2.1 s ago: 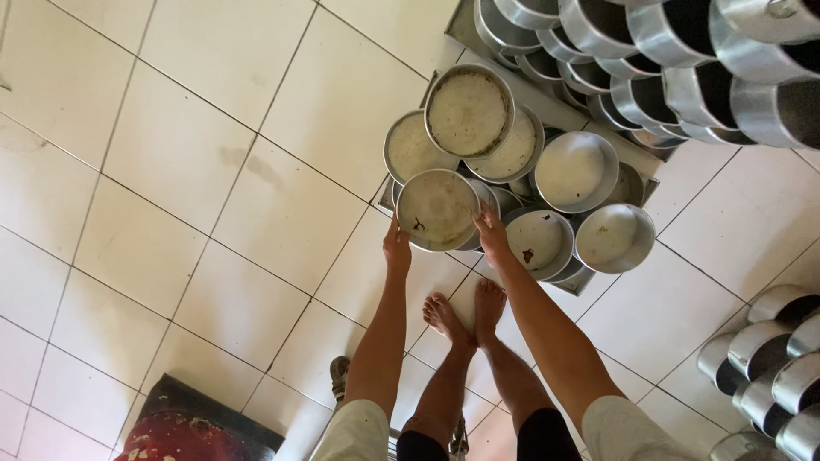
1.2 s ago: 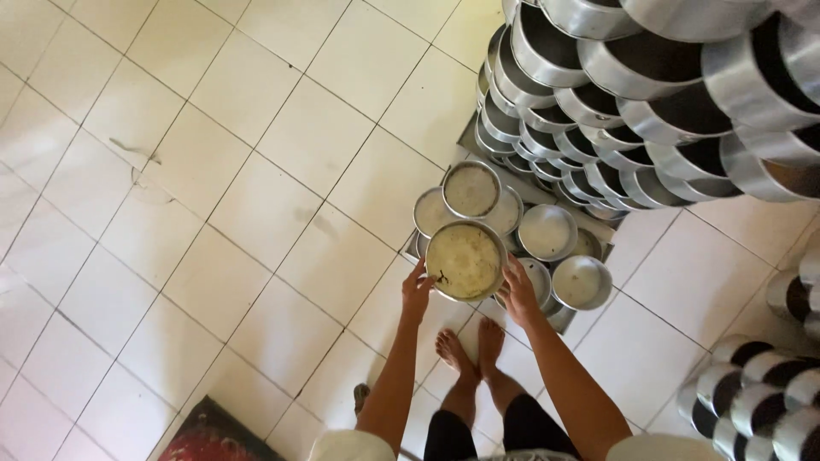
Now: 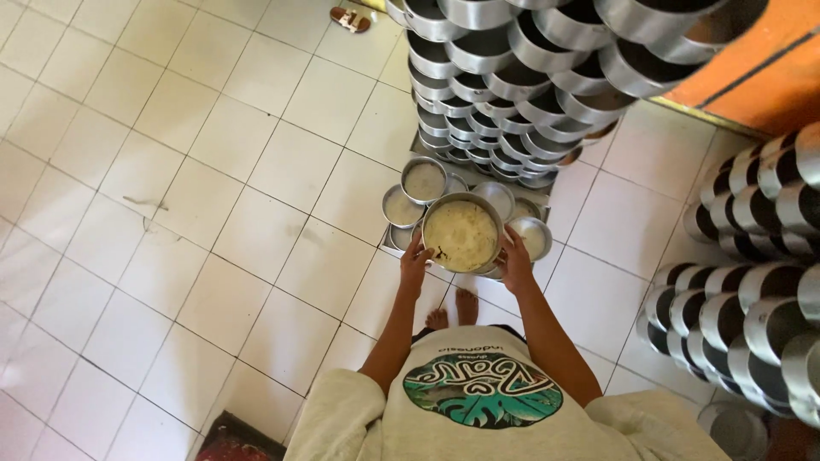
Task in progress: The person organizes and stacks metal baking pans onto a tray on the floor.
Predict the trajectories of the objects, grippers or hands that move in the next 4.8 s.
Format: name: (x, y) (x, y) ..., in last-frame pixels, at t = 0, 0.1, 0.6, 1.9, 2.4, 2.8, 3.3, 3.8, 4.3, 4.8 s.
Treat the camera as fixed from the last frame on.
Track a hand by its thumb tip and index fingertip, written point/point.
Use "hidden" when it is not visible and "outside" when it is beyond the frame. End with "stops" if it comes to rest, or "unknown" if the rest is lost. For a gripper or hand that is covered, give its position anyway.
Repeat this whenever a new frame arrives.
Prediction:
round metal pan with yellowish lining: (461, 233) (477, 236) (561, 268) (817, 384) outside outside outside outside outside outside
left hand: (432, 250)/(422, 229) (443, 253)/(434, 230) (505, 264)/(501, 240) (708, 330)/(705, 308) (727, 323)/(725, 306) (756, 303)/(753, 288) (765, 252)/(764, 241) (805, 235)/(804, 226) outside outside
right hand: (503, 234)/(504, 225) (518, 238)/(519, 228) (586, 277)/(590, 265) (783, 407)/(767, 392) (790, 409)/(773, 397) (801, 388)/(787, 377) (811, 336)/(799, 329) outside outside outside

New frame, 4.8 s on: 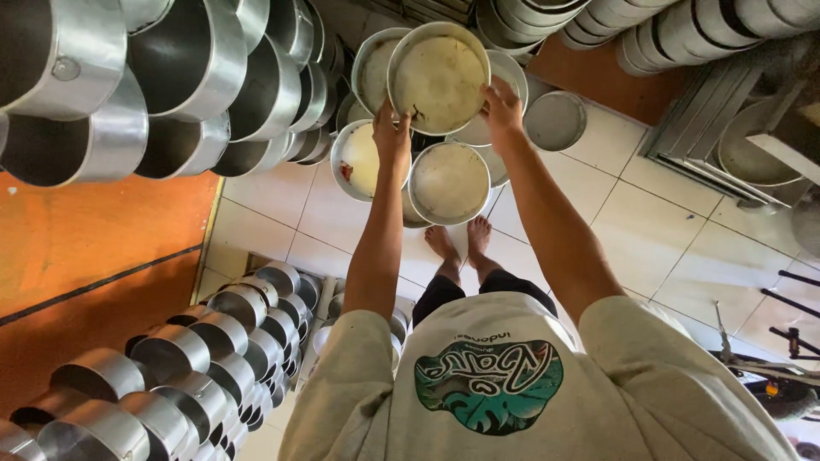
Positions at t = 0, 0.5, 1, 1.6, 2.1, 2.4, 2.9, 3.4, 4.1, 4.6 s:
round metal pan with yellowish lining: (438, 78) (436, 49) (433, 49) (434, 63) stops
left hand: (407, 112)/(391, 93) (407, 84)/(393, 61) (404, 83)/(391, 62) (393, 88)/(376, 70) (390, 184)/(378, 167) (392, 206)/(385, 191) (394, 246)/(384, 233) (412, 311)/(400, 301) (406, 452)/(396, 443) outside
right hand: (484, 85)/(484, 75) (480, 64)/(481, 57) (478, 63)/(478, 60) (490, 75)/(490, 68) (480, 143)/(488, 122) (470, 170)/(477, 150) (473, 192)/(470, 176) (471, 244)/(465, 232) (431, 371)/(423, 360) outside

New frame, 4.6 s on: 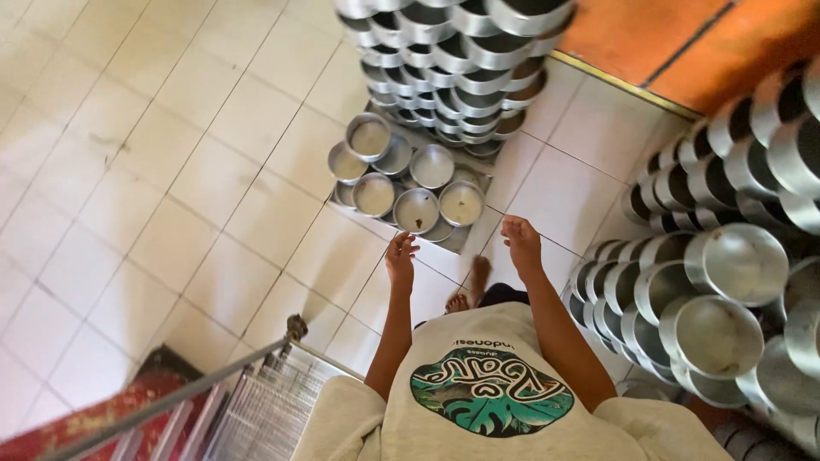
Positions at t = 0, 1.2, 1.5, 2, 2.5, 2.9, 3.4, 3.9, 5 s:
round metal pan with dark crusty inner edge: (368, 136) (368, 136) (368, 136) (368, 136) (368, 136) (368, 136) (368, 136) (370, 140) (365, 177)
left hand: (407, 240)/(409, 233) (338, 229)/(339, 224) (315, 217)/(320, 215) (299, 196)/(301, 195) (321, 198)/(324, 198) (337, 172)/(337, 166) (338, 145)/(333, 145) (345, 147)/(341, 144) (332, 179)/(334, 182)
right hand: (509, 224)/(504, 219) (416, 180)/(416, 179) (403, 187)/(403, 189) (380, 201)/(381, 202) (369, 197)/(372, 191) (376, 172)/(381, 168) (372, 143)/(382, 138) (371, 141)/(381, 133) (368, 173)/(379, 165)

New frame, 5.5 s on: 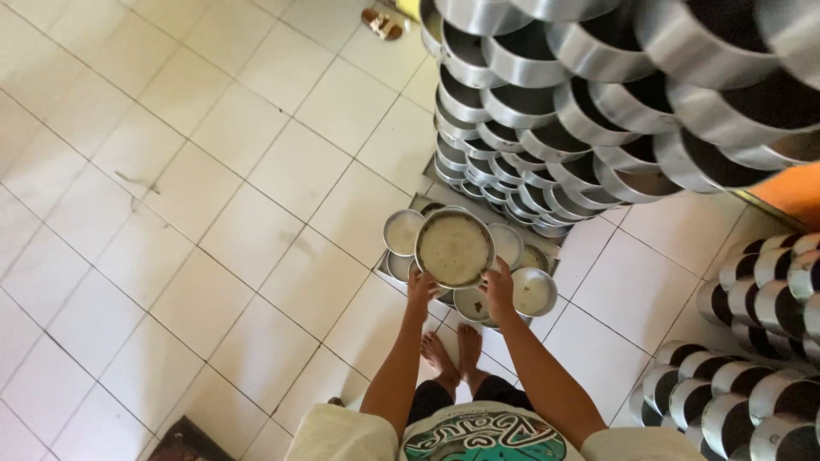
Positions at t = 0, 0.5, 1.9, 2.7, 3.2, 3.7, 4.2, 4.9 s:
round metal pan with dark crusty inner edge: (454, 248) (491, 288) (620, 422) outside outside outside outside outside
left hand: (429, 274)/(425, 267) (449, 297)/(449, 292) (554, 369)/(552, 369) (642, 419)/(635, 409) outside/(704, 448) (773, 443)/(763, 426) outside outside
right hand: (486, 272)/(494, 256) (517, 320)/(530, 297) (626, 441)/(634, 423) outside outside outside outside outside

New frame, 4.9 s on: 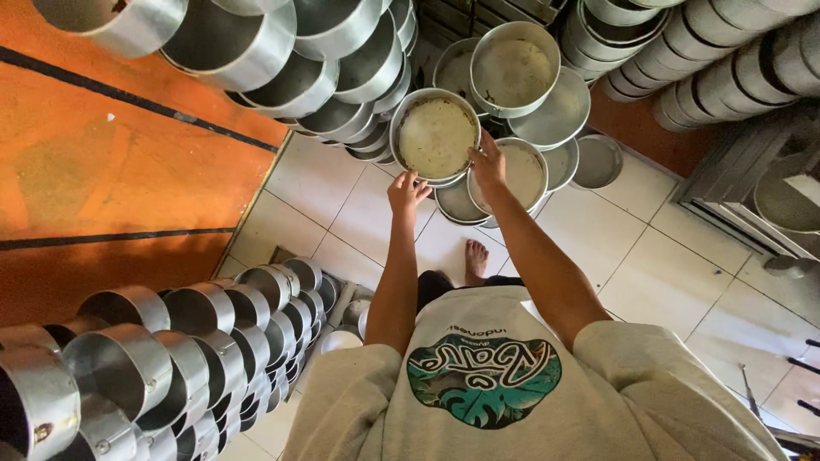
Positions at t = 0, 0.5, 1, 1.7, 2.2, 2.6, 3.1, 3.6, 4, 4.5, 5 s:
round metal pan with dark crusty inner edge: (434, 134) (437, 121) (440, 109) stops
left hand: (412, 172)/(412, 169) (416, 150)/(419, 151) (419, 141)/(418, 140) (416, 141)/(411, 141) (407, 162)/(405, 159) (402, 176)/(407, 171) (385, 210)/(392, 203) (348, 270)/(353, 259) (298, 369)/(303, 354) outside/(305, 460) outside
right hand: (470, 149)/(477, 126) (467, 127)/(472, 115) (465, 123)/(470, 106) (468, 128)/(474, 113) (474, 144)/(480, 133) (471, 161)/(476, 151) (459, 176)/(456, 170) (412, 209)/(408, 204) (338, 292)/(332, 291) (294, 375)/(291, 374) (281, 433)/(279, 433)

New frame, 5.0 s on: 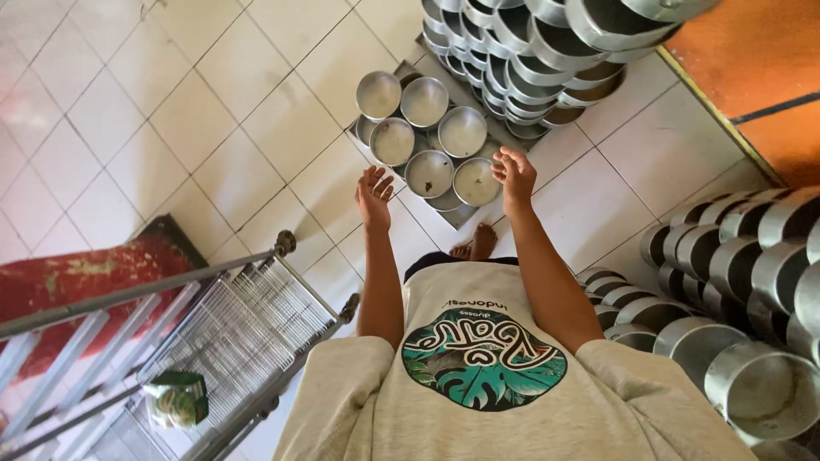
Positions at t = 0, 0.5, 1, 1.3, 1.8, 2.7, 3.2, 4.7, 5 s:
round metal pan with brown scrap inside: (429, 173) (429, 173) (429, 173) (429, 173) (436, 183) (431, 185) (419, 188) (438, 124) (453, 108)
left hand: (362, 173)/(375, 165) (351, 166)/(364, 163) (375, 158)/(380, 160) (389, 164)/(392, 166) (407, 161)/(399, 163) (400, 159)/(396, 158) (377, 163)/(374, 160) (382, 124)/(374, 107) (395, 112)/(388, 93)
right hand: (504, 154)/(500, 148) (479, 141)/(477, 138) (457, 113)/(458, 114) (457, 130)/(456, 129) (447, 144)/(455, 139) (443, 140)/(444, 139) (432, 141)/(431, 138) (473, 111)/(480, 92) (489, 105)/(501, 85)

